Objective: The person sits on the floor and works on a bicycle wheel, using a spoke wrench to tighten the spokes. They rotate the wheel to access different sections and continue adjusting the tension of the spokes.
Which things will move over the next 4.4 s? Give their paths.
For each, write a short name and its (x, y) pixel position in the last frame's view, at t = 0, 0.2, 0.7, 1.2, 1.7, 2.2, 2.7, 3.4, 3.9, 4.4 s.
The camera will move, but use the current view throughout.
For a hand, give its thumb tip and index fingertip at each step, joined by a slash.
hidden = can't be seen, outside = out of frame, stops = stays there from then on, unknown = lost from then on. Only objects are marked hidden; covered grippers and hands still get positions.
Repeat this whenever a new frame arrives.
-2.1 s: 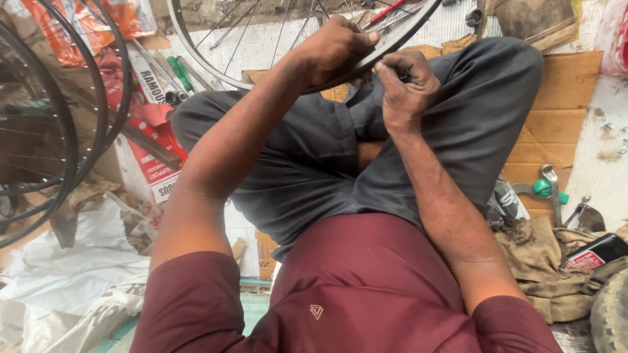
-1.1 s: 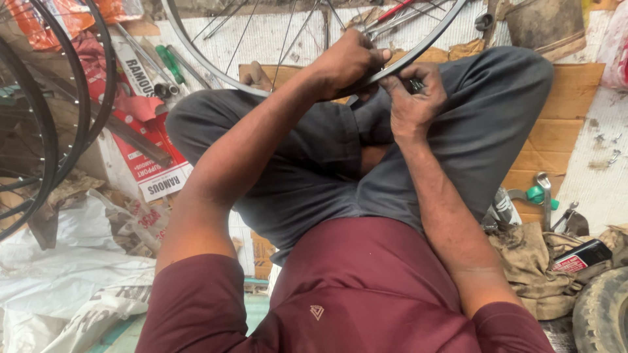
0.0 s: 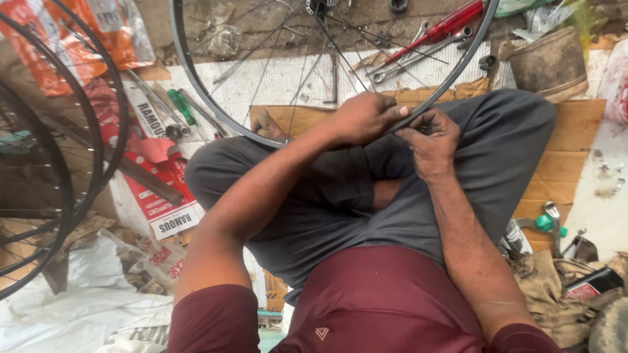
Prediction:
black-rimmed spoked bicycle wheel: (322, 34) (323, 42) (321, 57) (321, 47) (314, 49) (321, 55) (323, 53) (327, 53) (293, 36) (298, 36)
handful of small metal spoke nipples: (424, 127) (423, 131) (423, 131) (419, 131) (453, 118) (443, 117) (444, 117) (433, 117) (397, 122) (394, 106)
left hand: (402, 113)/(391, 117) (400, 115)/(389, 116) (395, 120)/(388, 119) (396, 116)/(383, 120) (385, 121)/(376, 120) (386, 122)/(376, 123) (362, 126)/(350, 128) (375, 115)/(367, 114) (359, 76)/(352, 73) (362, 72)/(353, 73)
right hand: (397, 128)/(411, 123) (397, 131)/(412, 126) (397, 132)/(410, 127) (392, 133)/(403, 127) (443, 123)/(442, 110) (450, 101)/(443, 88) (450, 89)/(443, 84) (436, 93)/(433, 86) (391, 101)/(390, 92) (372, 100)/(377, 96)

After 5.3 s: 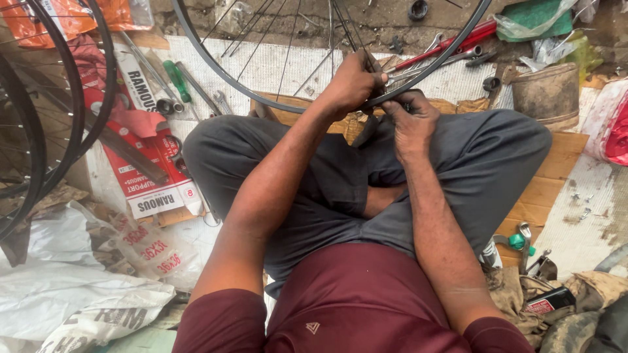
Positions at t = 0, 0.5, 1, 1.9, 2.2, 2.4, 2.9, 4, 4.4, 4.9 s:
black-rimmed spoked bicycle wheel: (329, 22) (328, 26) (329, 27) outside outside outside (336, 1) outside outside outside
left hand: (388, 72)/(377, 73) (387, 73)/(378, 72) (387, 73)/(377, 74) (390, 89)/(381, 87) (396, 86)/(383, 87) (394, 86)/(385, 87) (396, 86)/(385, 89) (381, 91)/(367, 94) (352, 50)/(341, 49) (347, 19)/(333, 11)
right hand: (385, 103)/(392, 98) (389, 102)/(392, 99) (388, 102)/(391, 100) (390, 103)/(394, 96) (393, 104)/(397, 97) (394, 105)/(399, 100) (394, 103)/(398, 98) (421, 66)/(420, 67) outside outside

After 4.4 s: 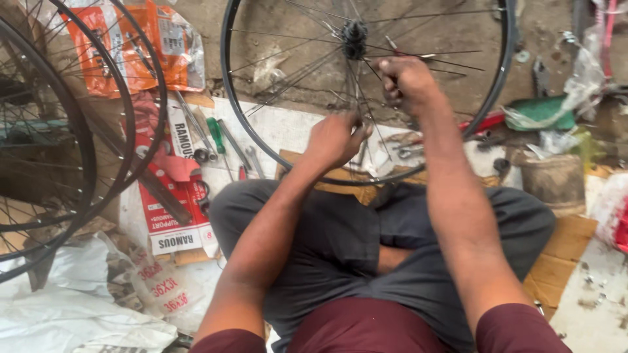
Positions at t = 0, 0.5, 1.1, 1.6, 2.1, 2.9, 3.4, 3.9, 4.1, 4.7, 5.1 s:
black-rimmed spoked bicycle wheel: (357, 49) (348, 50) (341, 47) (338, 48) (333, 45) (334, 50) (335, 50) (328, 86) (338, 104) (328, 93) (331, 97)
handful of small metal spoke nipples: hidden hidden hidden hidden hidden hidden hidden (439, 161) (444, 162) (433, 163) (426, 163)
left hand: (367, 132)/(357, 129) (364, 105)/(352, 96) (350, 98)/(346, 94) (347, 96)/(343, 95) (342, 87)/(340, 89) (353, 90)/(352, 89) (355, 88)/(357, 95) (364, 124)/(363, 131) (367, 148)/(361, 150) (393, 134)/(386, 130) (396, 134)/(388, 133)
right hand: (383, 67)/(375, 70) (359, 46)/(368, 53) (365, 32)/(364, 30) (381, 33)/(371, 31) (376, 69)/(366, 78) (368, 89)/(371, 91) (363, 122)/(369, 115) (443, 157)/(442, 145) (453, 162)/(453, 154) (404, 160)/(408, 153) (398, 158)/(403, 156)

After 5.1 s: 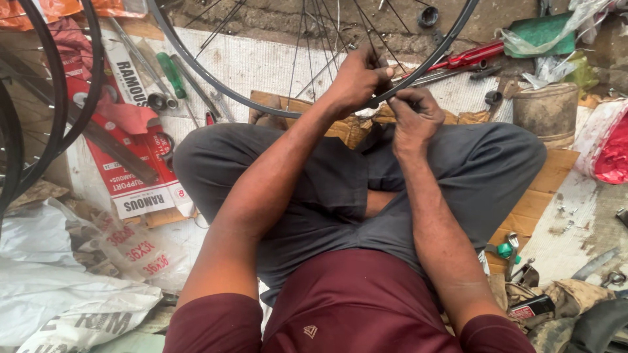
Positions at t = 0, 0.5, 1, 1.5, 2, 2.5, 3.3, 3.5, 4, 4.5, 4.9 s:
black-rimmed spoked bicycle wheel: (316, 24) (313, 19) (313, 19) (311, 18) (311, 20) (313, 17) outside outside outside outside outside
handful of small metal spoke nipples: (424, 102) (414, 103) (412, 103) (408, 102) (409, 103) (414, 98) hidden hidden hidden hidden hidden

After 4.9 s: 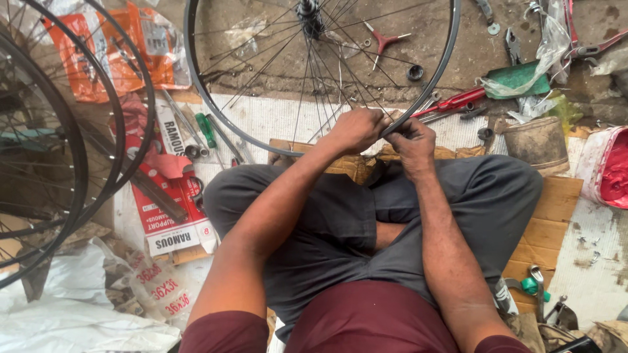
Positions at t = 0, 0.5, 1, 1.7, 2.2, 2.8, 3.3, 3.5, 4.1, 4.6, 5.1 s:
black-rimmed spoked bicycle wheel: (313, 31) (316, 29) (319, 27) (321, 53) (317, 71) (316, 75) (314, 73) (312, 74) (310, 73) (313, 68) (313, 60)
handful of small metal spoke nipples: hidden hidden (430, 133) (430, 130) (424, 140) (417, 152) (405, 146) (399, 144) (399, 140) (400, 135) (401, 134)
left hand: (387, 121)/(376, 126) (385, 122)/(377, 129) (386, 125)/(376, 129) (378, 126)/(368, 134) (358, 134)/(342, 126) (382, 119)/(374, 121) (379, 119)/(371, 117) (376, 120)/(368, 118) (376, 119)/(367, 118) (377, 122)/(370, 113) (382, 120)/(372, 125)
right hand: (386, 133)/(390, 128) (395, 133)/(397, 126) (433, 118)/(435, 111) (435, 114)/(439, 110) (396, 123)/(399, 126) (419, 132)/(419, 130) (386, 138)/(392, 134) (379, 139)/(386, 135) (379, 135)/(389, 133) (380, 131)/(386, 129) (382, 137)/(385, 130)

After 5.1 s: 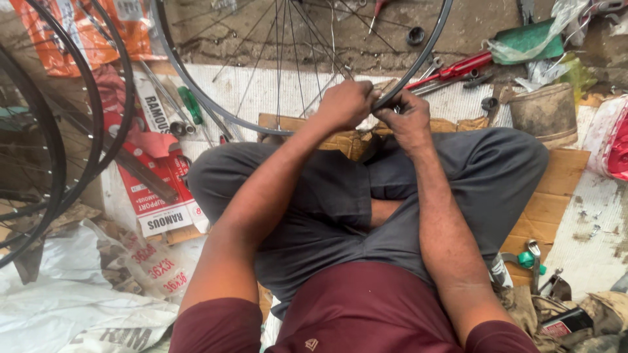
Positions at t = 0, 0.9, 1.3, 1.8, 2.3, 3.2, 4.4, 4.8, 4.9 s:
black-rimmed spoked bicycle wheel: (299, 25) (295, 10) (300, 7) outside outside (301, 12) (287, 47) stops
handful of small metal spoke nipples: (397, 108) (424, 104) (425, 101) hidden hidden hidden hidden hidden hidden
left hand: (378, 92)/(367, 98) (377, 90)/(367, 96) (380, 95)/(369, 100) (355, 104)/(340, 96) outside (352, 53)/(355, 57) (367, 92)/(356, 88) stops
right hand: (377, 111)/(380, 104) (429, 84)/(427, 78) (428, 79)/(432, 76) (433, 69)/(435, 68) (427, 76)/(434, 80) (423, 70)/(427, 63) (368, 116)/(374, 112) (369, 116)/(377, 113) (370, 114)/(380, 109)

